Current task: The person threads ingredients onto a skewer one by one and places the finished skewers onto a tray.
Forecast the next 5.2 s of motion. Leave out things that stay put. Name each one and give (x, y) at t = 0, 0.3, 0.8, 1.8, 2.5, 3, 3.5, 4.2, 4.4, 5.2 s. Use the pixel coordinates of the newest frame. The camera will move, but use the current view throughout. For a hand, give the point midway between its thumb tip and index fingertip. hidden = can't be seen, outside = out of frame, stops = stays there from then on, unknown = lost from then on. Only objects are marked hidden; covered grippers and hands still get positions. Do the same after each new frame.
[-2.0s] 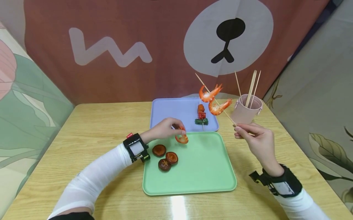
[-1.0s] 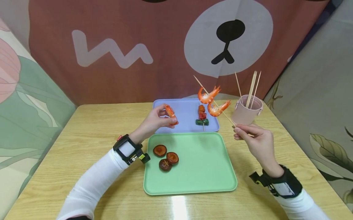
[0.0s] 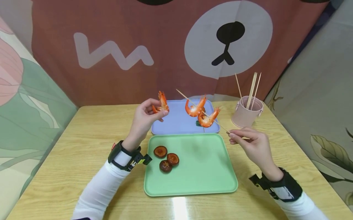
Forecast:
wooden skewer with shrimp: (202, 112) (200, 113) (197, 109) (193, 109) (193, 110) (194, 111) (193, 110) (192, 113) (191, 114) (189, 117)
orange shrimp: (162, 105) (152, 100) (149, 91) (156, 91) (163, 95) (166, 97) (166, 95) (171, 101) stops
left hand: (166, 109) (158, 102) (154, 94) (158, 94) (165, 97) (168, 101) (169, 96) (175, 104) (174, 106) (175, 103)
right hand: (232, 135) (230, 134) (227, 129) (225, 129) (225, 129) (225, 129) (225, 128) (220, 133) (218, 136) (208, 145)

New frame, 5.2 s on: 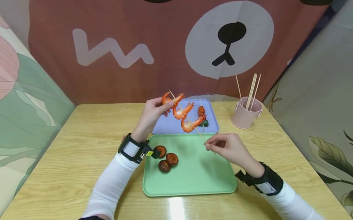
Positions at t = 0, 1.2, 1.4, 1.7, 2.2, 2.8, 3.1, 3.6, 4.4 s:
wooden skewer with shrimp: (189, 119) (192, 111) (190, 112) (190, 113) (190, 117) stops
orange shrimp: (172, 101) (186, 95) (186, 97) (186, 100) (186, 105) stops
left hand: (175, 103) (142, 106) (138, 108) (133, 110) (129, 112) (128, 112) (129, 112) (130, 113) (148, 108)
right hand: (208, 146) (195, 130) (193, 130) (193, 131) (193, 133) (192, 133) (192, 133) (192, 134) (236, 92)

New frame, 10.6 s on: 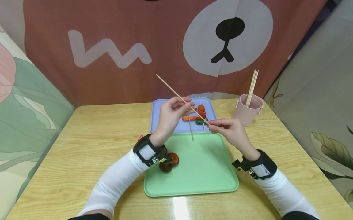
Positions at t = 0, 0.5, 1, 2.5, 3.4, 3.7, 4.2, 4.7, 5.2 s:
wooden skewer: (184, 101) (193, 102) (206, 107) (207, 108) (207, 104) (206, 104) (202, 105) (195, 102) (193, 104)
brown mushroom cap: (174, 158) (174, 158) (174, 158) (176, 158) (173, 131) (168, 121) (159, 106) (153, 91) (155, 91)
left hand: (192, 103) (182, 118) (174, 152) (180, 160) (176, 130) (169, 119) (159, 104) (152, 88) (153, 87)
right hand: (211, 125) (222, 121) (233, 123) (235, 123) (235, 122) (235, 122) (233, 122) (228, 116) (228, 117)

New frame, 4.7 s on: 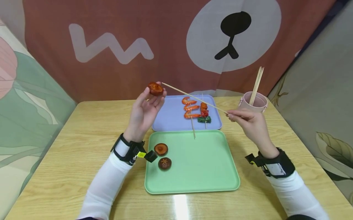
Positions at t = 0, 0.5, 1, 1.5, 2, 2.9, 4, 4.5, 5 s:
wooden skewer: (197, 100) (196, 101) (196, 102) (197, 102) (196, 103) (189, 105) (184, 103) (181, 104) (180, 102)
brown mushroom cap: (156, 89) (157, 88) (158, 89) (161, 90) (162, 92) (174, 100) (191, 111) (199, 119) (199, 119)
left hand: (154, 85) (156, 84) (156, 85) (157, 85) (161, 88) (173, 95) (193, 109) (199, 116) (200, 117)
right hand: (231, 114) (232, 116) (231, 117) (231, 117) (231, 117) (223, 122) (218, 125) (214, 127) (213, 127)

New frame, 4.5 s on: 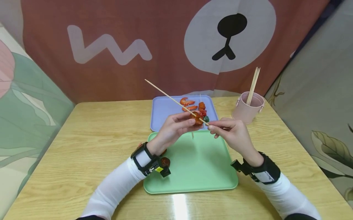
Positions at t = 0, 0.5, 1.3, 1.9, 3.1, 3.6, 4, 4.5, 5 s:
wooden skewer: (179, 104) (178, 102) (177, 104) (203, 103) (212, 106) (210, 106) (211, 104) (208, 102) (198, 99)
brown mushroom cap: (196, 119) (197, 118) (197, 119) (219, 115) (225, 117) (225, 117) (226, 115) (223, 114) (215, 111)
brown mushroom cap: (164, 152) (164, 152) (164, 152) (164, 152) (158, 148) (159, 148) (162, 140) (156, 120) (153, 102)
left hand: (197, 115) (198, 117) (197, 117) (173, 126) (160, 150) (161, 150) (165, 142) (161, 121) (157, 103)
right hand: (212, 126) (211, 126) (212, 126) (232, 120) (239, 122) (238, 122) (239, 120) (236, 118) (228, 115)

